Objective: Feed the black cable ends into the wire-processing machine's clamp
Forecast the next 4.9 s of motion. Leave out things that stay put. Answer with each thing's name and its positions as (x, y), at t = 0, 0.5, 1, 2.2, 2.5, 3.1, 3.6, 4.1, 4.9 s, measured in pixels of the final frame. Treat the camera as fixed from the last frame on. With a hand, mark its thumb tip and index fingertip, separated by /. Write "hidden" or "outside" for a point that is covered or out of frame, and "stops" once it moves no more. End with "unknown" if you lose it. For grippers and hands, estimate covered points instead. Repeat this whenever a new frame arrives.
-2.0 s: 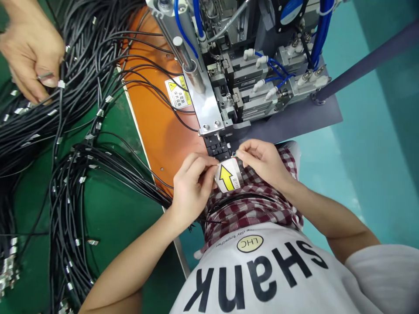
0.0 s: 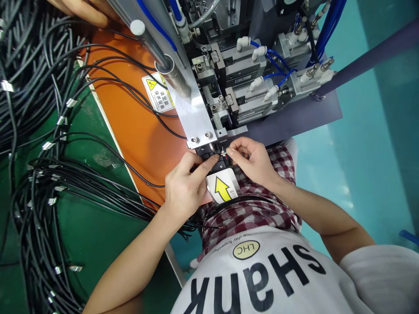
black cable: (110, 147) (107, 146) (106, 146) (107, 149) (109, 149) (109, 139) (108, 132) (71, 122) (101, 105)
left hand: (205, 168)/(216, 158) (204, 168)/(216, 157) (203, 167)/(216, 158) (201, 168)/(213, 160) (203, 170)/(211, 161) (194, 191)/(195, 167) (191, 193)/(192, 171) (153, 171)/(159, 148) (158, 245)/(168, 236)
right hand: (227, 150)/(231, 154) (228, 151)/(231, 154) (227, 157)/(231, 159) (225, 150)/(228, 156) (236, 157)/(227, 150) (224, 150)/(228, 156) (240, 151)/(235, 158) (251, 169)/(248, 170) (250, 211)/(240, 199)

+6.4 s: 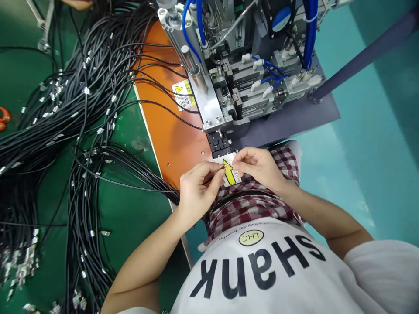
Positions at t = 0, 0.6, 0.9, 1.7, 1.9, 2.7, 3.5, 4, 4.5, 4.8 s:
black cable: (131, 186) (132, 187) (130, 186) (133, 184) (133, 184) (133, 190) (130, 191) (127, 174) (138, 153) (140, 152)
left hand: (224, 175)/(223, 171) (227, 165)/(226, 163) (226, 163)/(225, 160) (227, 166)/(226, 164) (227, 166)/(224, 165) (226, 166)/(225, 165) (226, 169)/(225, 168) (218, 159)/(222, 155) (212, 148)/(221, 141) (213, 148)/(221, 141)
right hand: (232, 169)/(234, 166) (232, 167)/(233, 170) (233, 166)/(234, 169) (230, 166)/(233, 170) (230, 167)/(233, 171) (230, 167)/(232, 170) (230, 163)/(231, 167) (232, 148)/(235, 153) (228, 132)/(232, 139) (228, 132)/(232, 139)

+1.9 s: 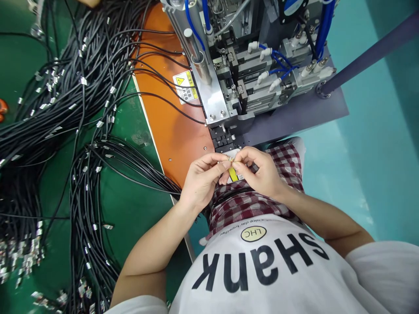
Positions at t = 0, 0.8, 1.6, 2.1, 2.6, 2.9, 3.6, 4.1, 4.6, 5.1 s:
black cable: (134, 181) (135, 187) (131, 188) (128, 170) (139, 148) (141, 147) (143, 145) (140, 146) (137, 150) (138, 151)
left hand: (232, 163)/(229, 161) (231, 163)/(229, 162) (230, 166)/(230, 165) (222, 155)/(226, 151) (215, 143)/(224, 136) (216, 144)/(225, 136) stops
right hand: (235, 164)/(237, 168) (235, 164)/(236, 167) (234, 160)/(236, 164) (237, 144)/(240, 149) (233, 127)/(237, 134) stops

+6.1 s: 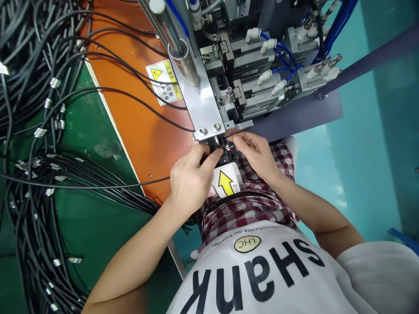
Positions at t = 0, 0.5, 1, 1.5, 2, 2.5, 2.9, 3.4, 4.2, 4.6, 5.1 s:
black cable: (98, 188) (87, 185) (90, 182) (86, 185) (85, 174) (85, 172) (90, 173) (102, 140) (97, 159) (92, 159) (94, 161)
left hand: (210, 160)/(220, 150) (211, 161)/(220, 152) (210, 159)/(221, 151) (209, 164)/(219, 152) (206, 165)/(214, 156) (207, 165)/(216, 155) (206, 167)/(213, 157) (191, 175)/(202, 157) (189, 182)/(199, 165) (188, 181)/(198, 165) (189, 183)/(197, 170)
right hand: (231, 140)/(229, 144) (231, 142)/(233, 147) (238, 148)/(238, 150) (240, 140)/(237, 147) (232, 141)/(236, 149) (234, 144)/(237, 152) (242, 144)/(237, 145) (233, 144)/(234, 151) (247, 153)/(241, 158) (250, 160)/(246, 164) (250, 168)/(247, 171)

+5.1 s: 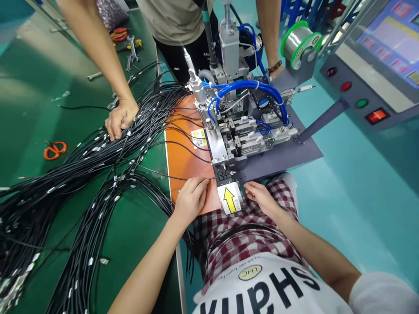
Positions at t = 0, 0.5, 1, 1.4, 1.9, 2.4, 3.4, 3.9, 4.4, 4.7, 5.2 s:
black cable: (160, 174) (167, 165) (177, 144) (171, 141) stops
black cable: hidden hidden hidden hidden (151, 213) (141, 199) (162, 199) (163, 200) (166, 207) stops
left hand: (206, 190)/(212, 181) (192, 180)/(199, 168) (168, 150)/(171, 143) (178, 220)/(179, 228) (209, 213)/(214, 212) (189, 205)/(193, 202) (227, 198)/(227, 197) (229, 192)/(231, 189) (230, 192)/(228, 190) (230, 191)/(228, 190) (228, 189)/(227, 189)
right hand: (246, 185)/(246, 189) (249, 187)/(249, 189) (255, 186)/(255, 189) (255, 187)/(255, 192) (250, 185)/(249, 190) (221, 195)/(218, 192) (232, 194)/(234, 193) stops

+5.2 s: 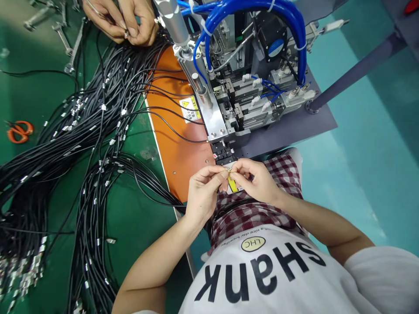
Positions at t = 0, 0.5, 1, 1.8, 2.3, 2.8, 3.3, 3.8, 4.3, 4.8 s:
black cable: (154, 201) (151, 203) (152, 197) (151, 170) (156, 164) (157, 163) (155, 165) (153, 168) (154, 167) (155, 162)
left hand: (228, 173)/(227, 172) (228, 174)/(227, 173) (230, 178)/(230, 174) (216, 157)/(224, 151) stops
right hand: (232, 174)/(234, 178) (234, 172)/(230, 171) (234, 172)/(237, 176) (234, 145)/(236, 149) (235, 143)/(237, 148) (235, 143)/(237, 148) (236, 145)/(237, 148) (232, 143)/(236, 149) (231, 144)/(232, 147) (239, 147)/(240, 146)

